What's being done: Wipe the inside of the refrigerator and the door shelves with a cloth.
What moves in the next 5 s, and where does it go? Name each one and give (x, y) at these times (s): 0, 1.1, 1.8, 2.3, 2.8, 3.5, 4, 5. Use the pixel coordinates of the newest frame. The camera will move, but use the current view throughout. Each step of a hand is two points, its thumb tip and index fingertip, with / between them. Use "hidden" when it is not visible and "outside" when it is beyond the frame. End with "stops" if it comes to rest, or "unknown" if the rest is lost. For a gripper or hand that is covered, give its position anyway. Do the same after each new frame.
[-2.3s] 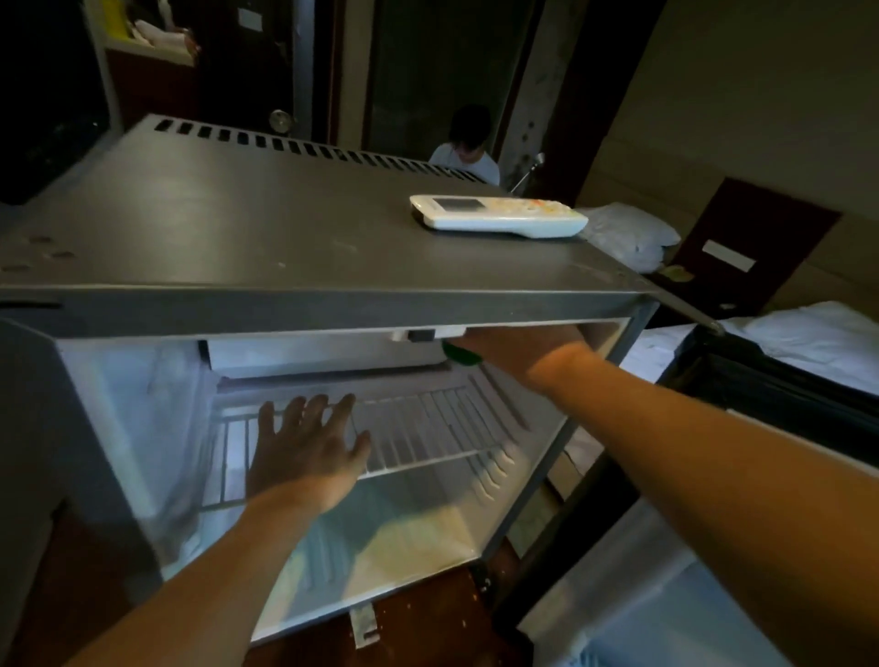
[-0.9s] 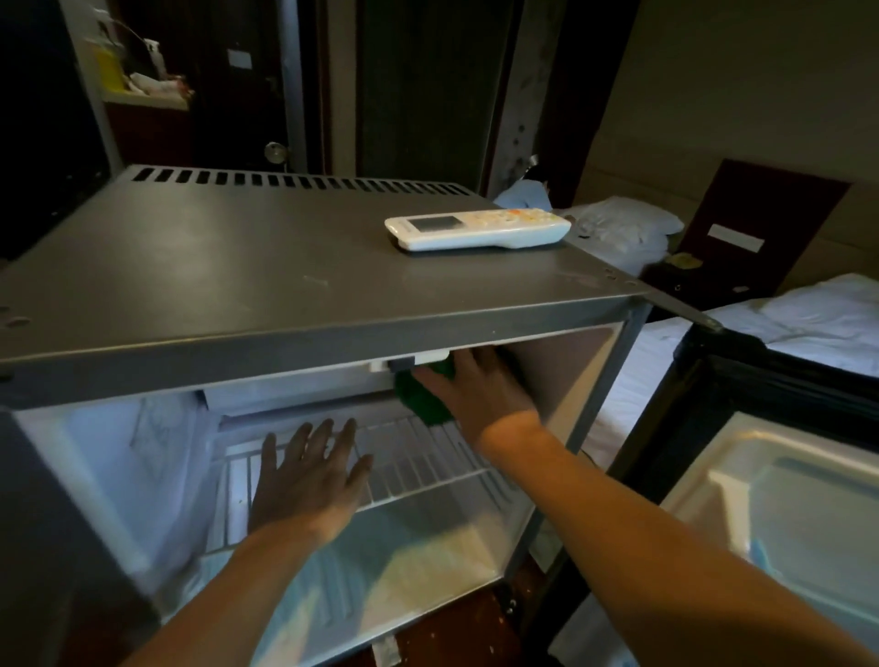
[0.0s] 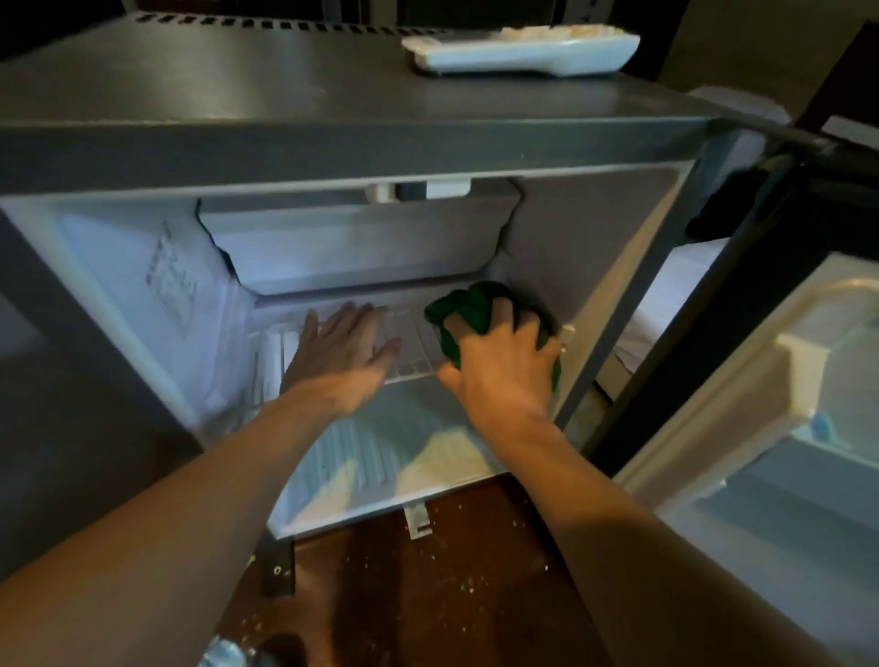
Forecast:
green cleaning cloth: (488, 323) (441, 403) (445, 412) (443, 405) (454, 451) (425, 395) (425, 424) (458, 392)
left hand: (392, 338)/(383, 306) (355, 502)/(324, 464) (341, 505)/(324, 472) (345, 506)/(339, 470) (347, 505)/(338, 471) (349, 500)/(344, 467) (350, 496)/(346, 463) (330, 545)/(330, 503)
right hand: (451, 358)/(450, 316) (392, 400)/(402, 373) (397, 423)/(403, 397) (394, 402)/(403, 379) (417, 471)/(421, 428) (367, 387)/(377, 375) (376, 434)/(380, 418) (415, 385)/(429, 382)

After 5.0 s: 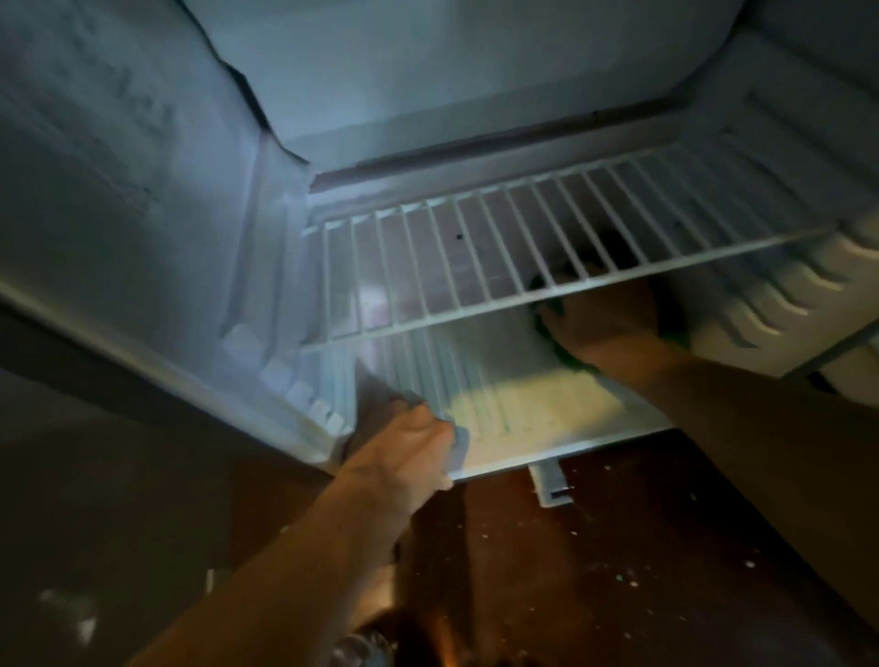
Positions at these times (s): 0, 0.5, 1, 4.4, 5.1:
green cleaning cloth: (604, 314) (562, 311) (444, 395) (447, 412) (534, 390)
left hand: (444, 518)/(442, 468) (459, 479)/(443, 428) (464, 440)/(449, 423) (482, 404)/(461, 359) (583, 398)/(543, 333)
right hand: (541, 306)/(557, 300) (496, 293)/(512, 305) (436, 289)/(437, 304) (542, 398)/(565, 325) (607, 347)/(597, 336)

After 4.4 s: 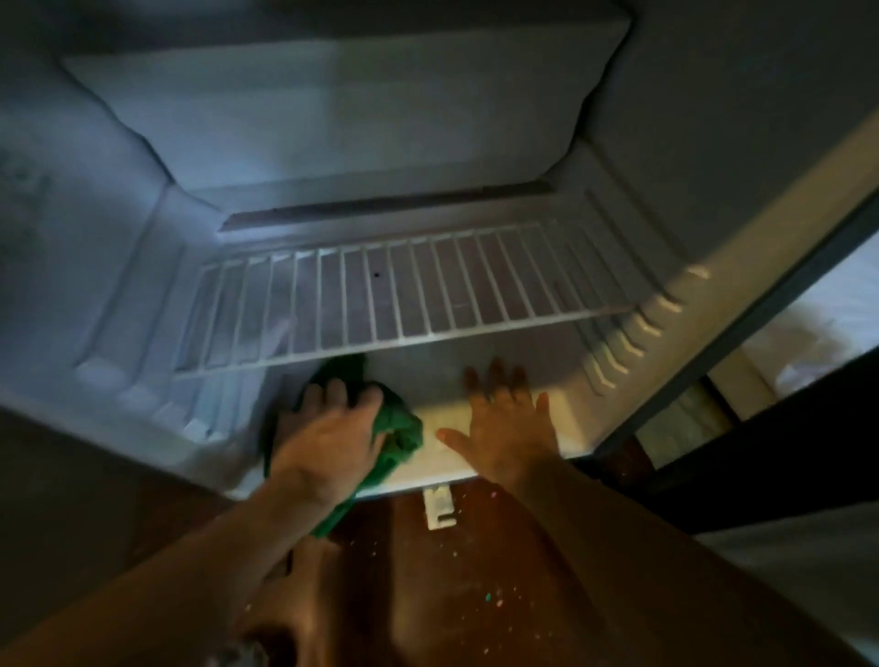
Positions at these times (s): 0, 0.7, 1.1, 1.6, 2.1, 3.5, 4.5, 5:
green cleaning cloth: (350, 433) (430, 419) (456, 430) (453, 352) (430, 420) (504, 344) (508, 443) (494, 350)
left hand: (383, 428)/(371, 385) (471, 428)/(445, 367) (370, 498)/(347, 412) (354, 499)/(351, 383) (355, 507)/(342, 405) (351, 502)/(376, 384) stops
right hand: (439, 426)/(469, 361) (494, 384)/(493, 373) (386, 454)/(401, 393) (393, 350)/(411, 319) (365, 436)/(358, 399) (454, 325)/(468, 307) (461, 435)/(468, 393) (444, 329)/(456, 328)

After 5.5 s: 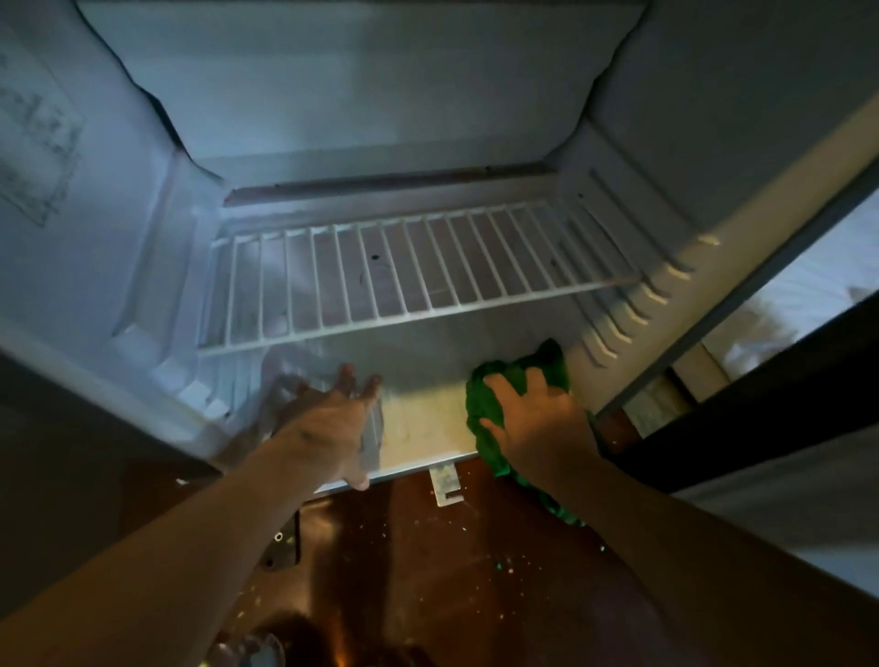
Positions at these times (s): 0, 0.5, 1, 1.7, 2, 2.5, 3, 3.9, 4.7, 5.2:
green cleaning cloth: (522, 415) (504, 376) (302, 455) (293, 436) (295, 423) (273, 455) (257, 483) (293, 467) (310, 442) (471, 371)
left hand: (365, 486)/(378, 369) (357, 479)/(376, 366) (122, 457)/(27, 542) outside outside outside outside outside outside unknown
right hand: (493, 445)/(507, 399) (460, 366)/(472, 328) (274, 403)/(302, 357) (257, 356)/(276, 360) (238, 338)/(261, 339) (229, 381)/(240, 369) (247, 391)/(251, 383) (250, 390)/(253, 387) (269, 360)/(279, 356) (428, 392)/(434, 326)

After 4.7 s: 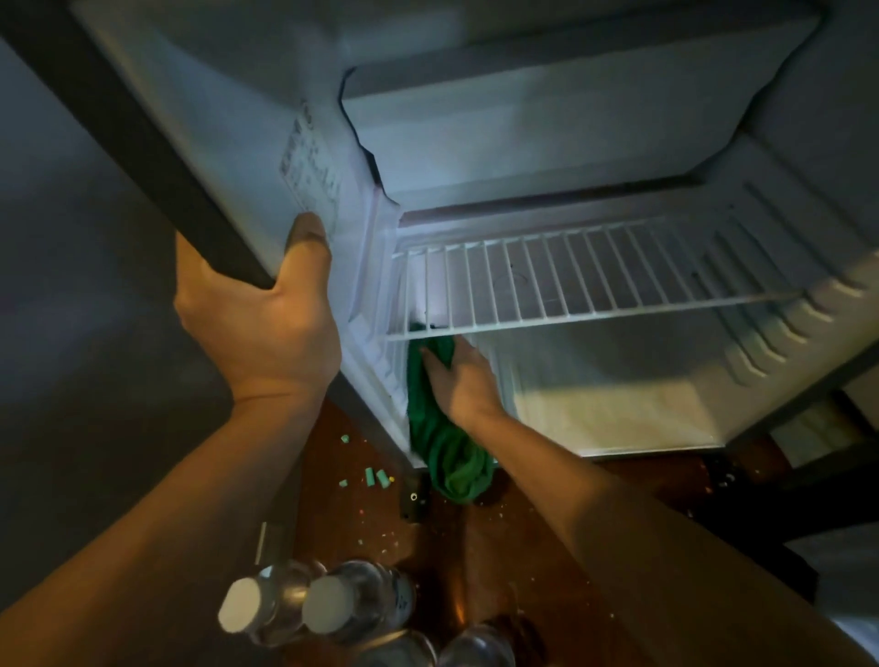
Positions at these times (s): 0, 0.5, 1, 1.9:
green cleaning cloth: (446, 417) (596, 371) (624, 409) (649, 379)
right hand: (420, 346)/(426, 344) (552, 385)/(562, 326) (619, 448)/(620, 377) (699, 420)/(656, 401)

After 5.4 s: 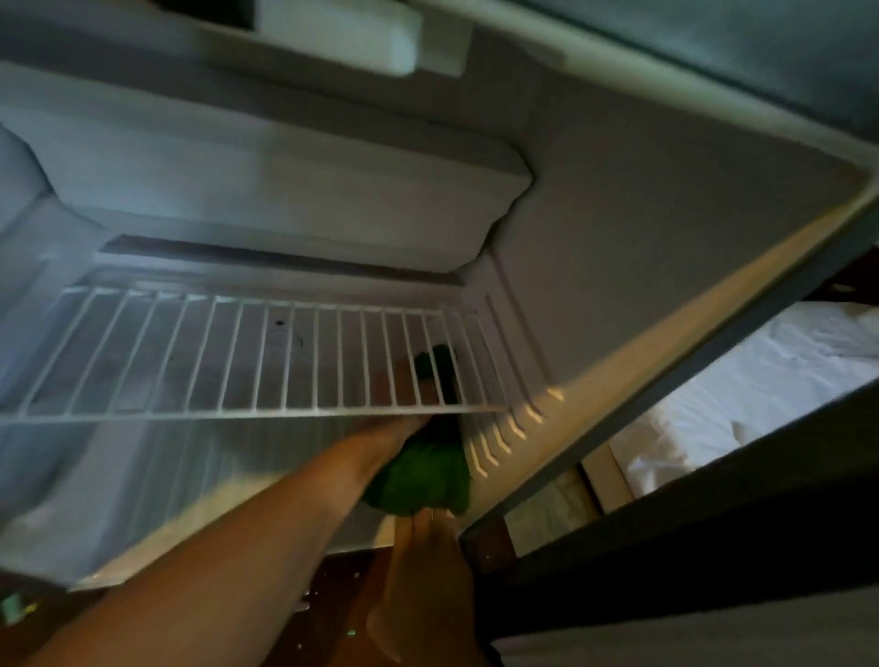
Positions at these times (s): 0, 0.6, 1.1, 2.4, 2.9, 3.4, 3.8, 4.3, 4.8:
green cleaning cloth: hidden hidden (417, 509) hidden hidden hidden outside hidden hidden

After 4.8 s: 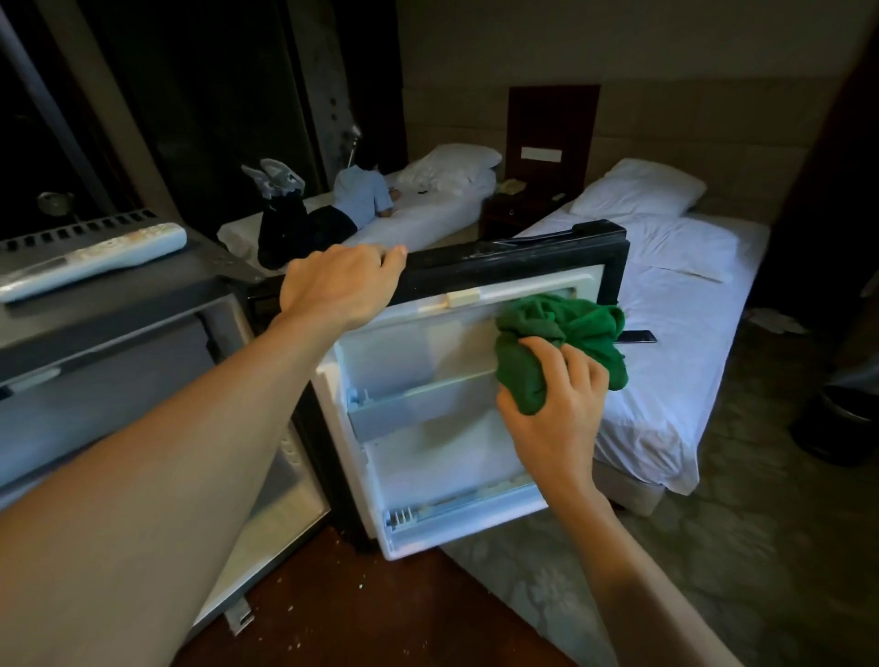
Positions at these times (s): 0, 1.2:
green cleaning cloth: (560, 344) (527, 442)
left hand: (398, 242)/(389, 257) (440, 239)/(435, 265)
right hand: (506, 384)/(529, 344) (519, 406)/(550, 395)

